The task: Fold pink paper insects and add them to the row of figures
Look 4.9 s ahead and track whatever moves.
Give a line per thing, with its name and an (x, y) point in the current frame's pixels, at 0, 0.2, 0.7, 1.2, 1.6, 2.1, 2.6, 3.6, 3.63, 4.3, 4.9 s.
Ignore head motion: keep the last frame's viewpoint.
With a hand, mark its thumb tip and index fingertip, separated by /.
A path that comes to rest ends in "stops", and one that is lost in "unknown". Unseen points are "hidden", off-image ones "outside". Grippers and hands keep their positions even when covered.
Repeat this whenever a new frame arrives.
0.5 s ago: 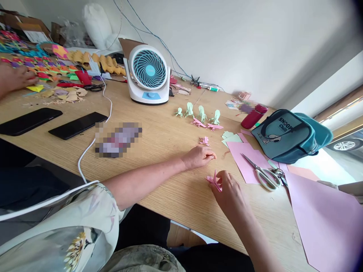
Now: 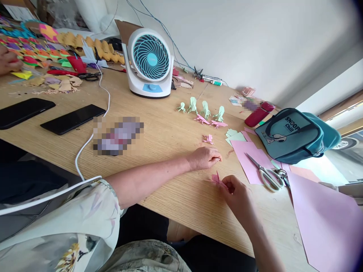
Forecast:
partly folded pink paper insect: (217, 181) (222, 166) (220, 156) (221, 158) (223, 161) (224, 158) (225, 157) (222, 161) stops
left hand: (217, 158)/(221, 163) (220, 153)/(221, 159) (222, 159)/(218, 157) (223, 161)/(217, 160) stops
right hand: (217, 183)/(222, 187) (221, 169)/(225, 173) (219, 157)/(221, 159) (222, 160)/(219, 163) (221, 162)/(220, 165) (223, 162)/(222, 166) (224, 161)/(224, 166) (218, 164)/(219, 168) (218, 164)/(219, 168) (223, 161)/(220, 164) (226, 160)/(222, 162)

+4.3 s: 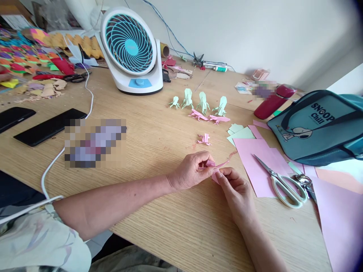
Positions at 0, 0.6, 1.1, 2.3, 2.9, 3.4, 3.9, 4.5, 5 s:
partly folded pink paper insect: (215, 170) (215, 174) (217, 177) (218, 173) (217, 173) (217, 173) (217, 172) (210, 163) (210, 165)
left hand: (220, 168)/(211, 170) (221, 171)/(218, 168) (223, 179)/(220, 166) (222, 173)/(214, 171) (223, 175)/(214, 172) (224, 176)/(213, 173) (222, 175)/(217, 172) (218, 161)/(206, 165) (220, 165)/(207, 167)
right hand: (217, 172)/(214, 175) (222, 171)/(217, 173) (221, 173)/(219, 179) (222, 173)/(222, 172) (220, 174)/(221, 173) (221, 175)/(220, 172) (223, 173)/(222, 173) (214, 183)/(211, 180) (214, 187)/(207, 186)

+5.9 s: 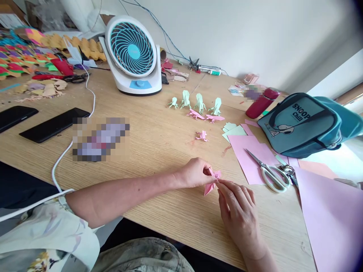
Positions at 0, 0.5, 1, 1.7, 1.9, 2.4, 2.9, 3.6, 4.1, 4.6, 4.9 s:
partly folded pink paper insect: (213, 181) (213, 177) (206, 184) (206, 187) (206, 189) (208, 187) stops
left hand: (221, 179)/(212, 183) (216, 178)/(215, 173) (201, 183)/(214, 184) (198, 189)/(213, 186) (203, 191)/(211, 188) (204, 191)/(207, 191) (203, 198)/(206, 195) (206, 196)/(208, 195) (204, 195)/(207, 196) stops
right hand: (223, 193)/(216, 184) (220, 193)/(209, 184) (219, 196)/(207, 184) (215, 198)/(204, 186) (214, 199)/(205, 189) (212, 197)/(207, 194) (211, 202)/(205, 195) (209, 203)/(204, 196) (210, 202)/(206, 199) stops

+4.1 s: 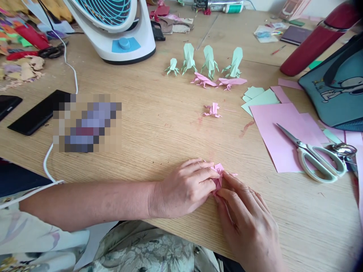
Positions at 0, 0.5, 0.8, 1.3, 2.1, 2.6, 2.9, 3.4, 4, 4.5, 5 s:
left hand: (214, 189)/(218, 190) (213, 189)/(218, 189) (216, 187)/(217, 187) (218, 185)/(217, 186) (203, 193)/(218, 192) (196, 191)/(218, 194) (195, 192)/(218, 193) (194, 192)/(218, 195) (195, 215)/(221, 194) (195, 220)/(221, 197) (201, 200)/(226, 187)
right hand: (222, 197)/(216, 193) (222, 196)/(216, 192) (222, 197)/(217, 194) (229, 208)/(216, 193) (230, 214)/(215, 194) (232, 208)/(219, 196) (232, 207)/(221, 199) (232, 206)/(221, 199) stops

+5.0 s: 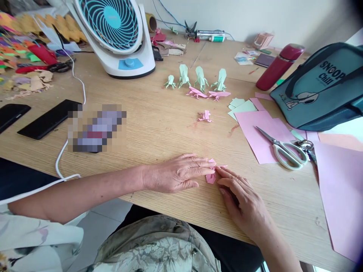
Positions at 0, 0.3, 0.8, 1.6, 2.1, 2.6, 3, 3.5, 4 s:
partly folded pink paper insect: (212, 172) (211, 172) (227, 162) (215, 151) (210, 148) (213, 153) (213, 153) (215, 151) (215, 150)
left hand: (200, 186)/(219, 174) (213, 175)/(213, 166) (228, 164)/(224, 152) (224, 149)/(212, 148) (221, 148)/(210, 149) (224, 159)/(213, 156) (221, 157)/(214, 155) (223, 155)/(215, 155) (223, 153)/(213, 156)
right hand: (224, 189)/(215, 184) (224, 190)/(215, 185) (228, 182)/(227, 174) (214, 159)/(216, 170) (218, 152)/(215, 155) (219, 152)/(218, 157) (219, 153)/(217, 154) (218, 152)/(216, 152) (219, 152)/(217, 151)

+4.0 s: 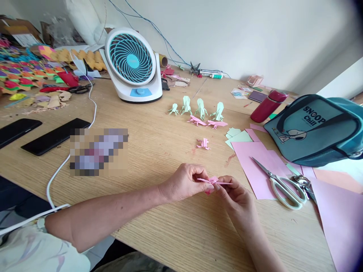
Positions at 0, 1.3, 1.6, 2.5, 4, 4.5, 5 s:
partly folded pink paper insect: (212, 183) (212, 186) (215, 184) (220, 183) (217, 189) (218, 185) (215, 188)
left hand: (220, 188)/(209, 189) (211, 188)/(207, 189) (219, 189)/(211, 190) (219, 195)/(213, 193) (219, 196)/(218, 202) (220, 194)/(217, 201) (223, 198)/(215, 207)
right hand: (216, 185)/(214, 183) (213, 187)/(213, 192) (216, 184)/(216, 190) (222, 179)/(221, 185) (219, 191)/(221, 196) (221, 186)/(222, 190) (215, 191)/(217, 195)

